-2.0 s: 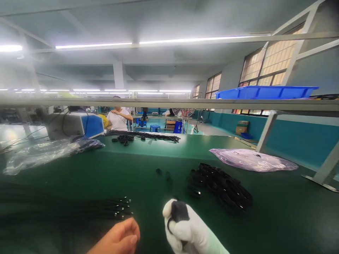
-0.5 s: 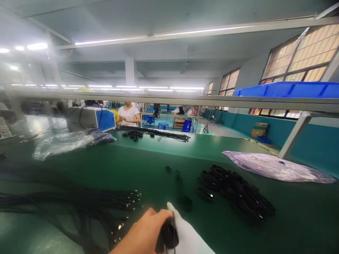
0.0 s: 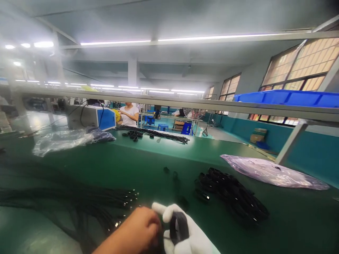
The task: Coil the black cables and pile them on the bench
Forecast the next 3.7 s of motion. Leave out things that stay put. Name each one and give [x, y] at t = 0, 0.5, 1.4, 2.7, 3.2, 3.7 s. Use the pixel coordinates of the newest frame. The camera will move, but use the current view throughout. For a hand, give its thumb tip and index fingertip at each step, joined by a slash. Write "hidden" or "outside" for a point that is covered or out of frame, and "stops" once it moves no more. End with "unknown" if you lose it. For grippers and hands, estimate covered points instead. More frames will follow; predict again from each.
black cable: [179, 227] [170, 227] [162, 221] hidden hidden hidden
left hand: [156, 229]/[159, 235] [160, 219]/[172, 211] [166, 224]/[159, 225] unknown
right hand: [167, 246]/[165, 221] [171, 235]/[156, 220] [162, 244]/[154, 221] unknown

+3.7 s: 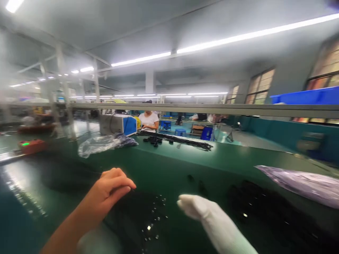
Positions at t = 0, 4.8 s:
black cable: [139, 192] [209, 243]
left hand: [130, 185]/[134, 186] outside
right hand: [197, 198]/[185, 199] [206, 223]/[195, 212]

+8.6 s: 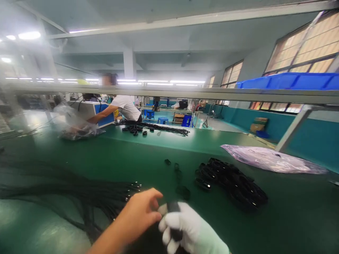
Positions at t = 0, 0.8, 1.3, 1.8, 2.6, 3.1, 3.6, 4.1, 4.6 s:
black cable: [174, 217] [185, 196] [180, 213] [168, 217] [183, 214] [169, 212] [167, 213] [164, 212] [163, 214]
left hand: [156, 211]/[162, 204] [176, 198]/[172, 208] [158, 235]/[162, 237] [162, 240]/[173, 207] [165, 206]/[171, 194] [171, 202]/[171, 194] [169, 212]/[163, 214] [169, 214]/[163, 216] [152, 213]/[162, 205]
right hand: [168, 219]/[163, 216] [174, 197]/[175, 191] [171, 229]/[169, 218] [161, 229]/[160, 195] [182, 233]/[167, 203] [170, 197]/[158, 205] [166, 224]/[160, 211] [162, 228]/[156, 211] [161, 235]/[154, 211]

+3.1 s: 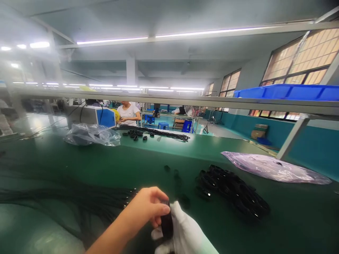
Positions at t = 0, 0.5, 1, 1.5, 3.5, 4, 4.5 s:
black cable: hidden hidden hidden hidden hidden [75, 227] [158, 233]
left hand: [169, 211]/[169, 203] [166, 222]/[160, 224] [166, 224]/[161, 227] [150, 223]/[160, 214] [52, 223]/[66, 219] [72, 225]/[78, 226] [134, 204]/[142, 200]
right hand: [168, 206]/[155, 215] [163, 235]/[158, 221] [160, 239]/[154, 221] [158, 246]/[152, 221] unknown

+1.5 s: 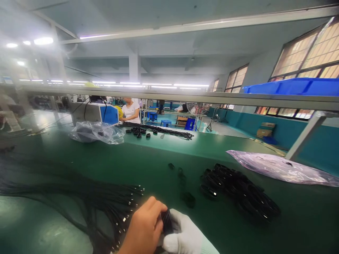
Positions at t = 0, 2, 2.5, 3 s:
black cable: hidden hidden [82, 222] [164, 233]
left hand: [155, 221]/[166, 213] [59, 218]/[72, 213] [78, 220]/[84, 222] [139, 202]/[147, 198]

